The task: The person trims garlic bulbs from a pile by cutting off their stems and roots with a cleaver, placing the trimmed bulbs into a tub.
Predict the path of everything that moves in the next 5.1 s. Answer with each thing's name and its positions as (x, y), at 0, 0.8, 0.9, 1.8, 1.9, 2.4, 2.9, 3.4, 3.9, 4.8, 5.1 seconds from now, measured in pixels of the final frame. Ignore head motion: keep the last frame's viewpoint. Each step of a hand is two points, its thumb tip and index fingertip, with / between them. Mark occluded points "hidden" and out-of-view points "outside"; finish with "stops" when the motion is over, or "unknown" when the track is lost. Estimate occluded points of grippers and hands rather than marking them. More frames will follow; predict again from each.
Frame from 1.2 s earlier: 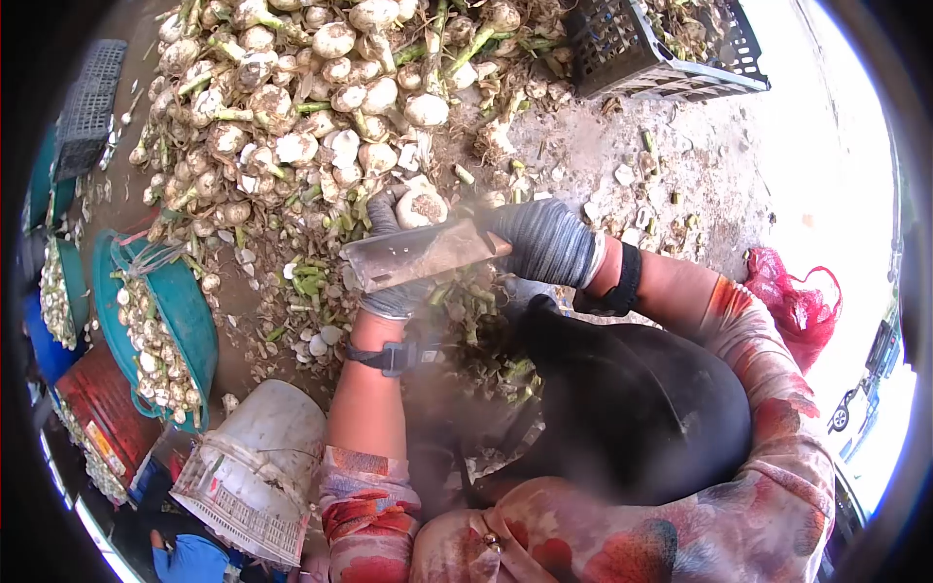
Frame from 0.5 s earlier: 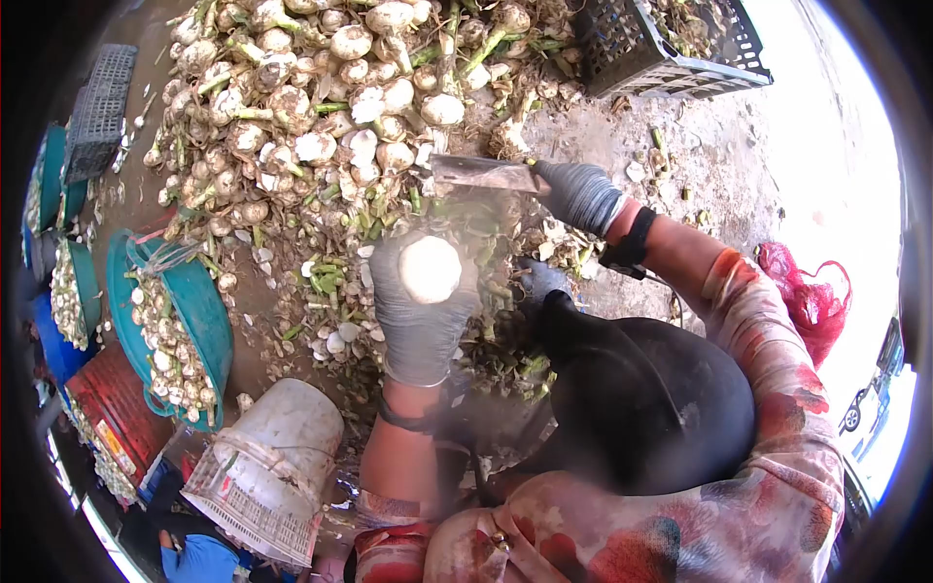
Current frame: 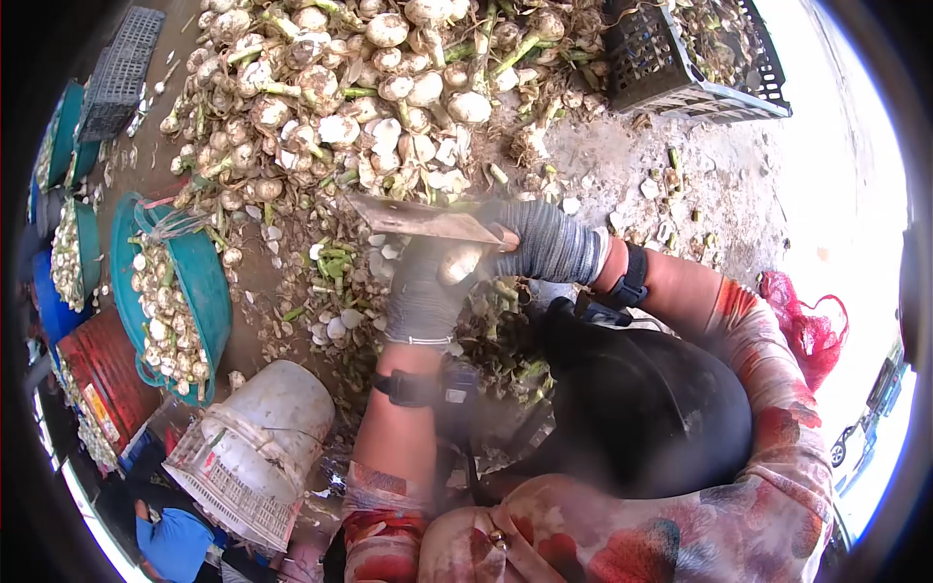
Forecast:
steel cleaver: (430, 223) (538, 147) (539, 170) (515, 171) (508, 183) (459, 282) (466, 172) (519, 163) (515, 102) (455, 279) (515, 159)
white garlic bulb: hidden hidden hidden (472, 259) (453, 243) (447, 239) (469, 246) (345, 276) hidden hidden hidden
garlic bulb with muddy roots: (531, 143) (531, 143) (531, 143) (531, 143) (531, 143) (531, 143) (531, 143) (531, 143) (520, 146) (454, 230) (479, 276)
left hand: (454, 242)/(451, 218) (530, 224)/(512, 179) (536, 216)/(521, 174) (501, 262)/(454, 215) (488, 262)/(443, 215) (472, 269)/(430, 229) (484, 252)/(432, 199) (308, 263)/(312, 246) (404, 233)/(363, 199) (460, 269)/(453, 239) (534, 307)/(496, 245)
right hand: (482, 270)/(472, 228) (561, 199)/(569, 193) (564, 212)/(572, 203) (554, 207)/(554, 195) (556, 211)/(552, 197) (531, 255)/(523, 238) (487, 259)/(476, 220) (551, 203)/(565, 191) (525, 167)/(545, 144) (534, 259)/(522, 240) (545, 197)/(551, 186)

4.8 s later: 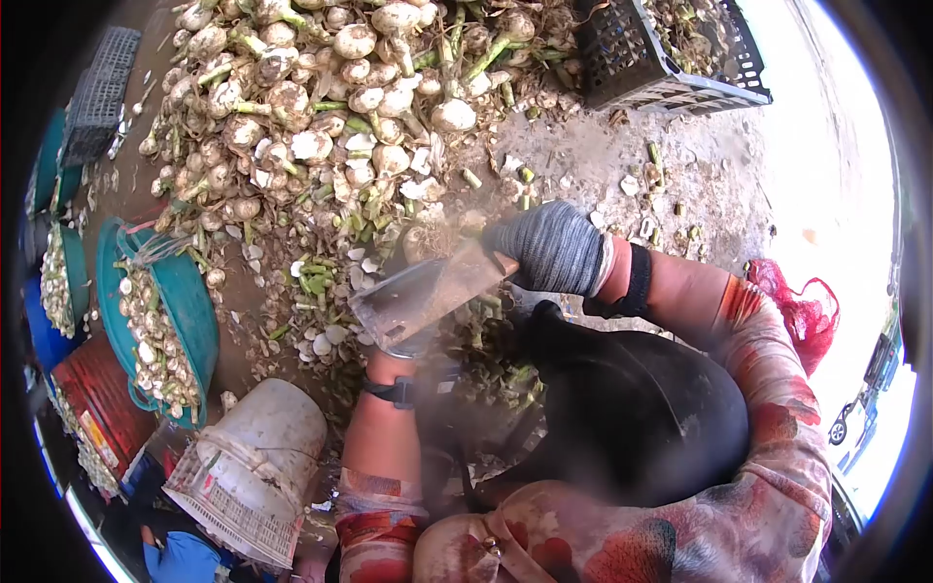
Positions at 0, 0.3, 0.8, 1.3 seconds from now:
steel cleaver: (433, 291) (489, 165) (398, 276) (512, 154)
garlic bulb with muddy roots: (430, 242) (450, 293) hidden hidden
left hand: (439, 280)/(431, 249) (513, 317)/(471, 256) (459, 260)/(455, 248) (156, 363)/(166, 312)
right hand: (512, 266)/(499, 248) (521, 201)/(528, 190) (462, 296)/(442, 246) (529, 206)/(535, 195)

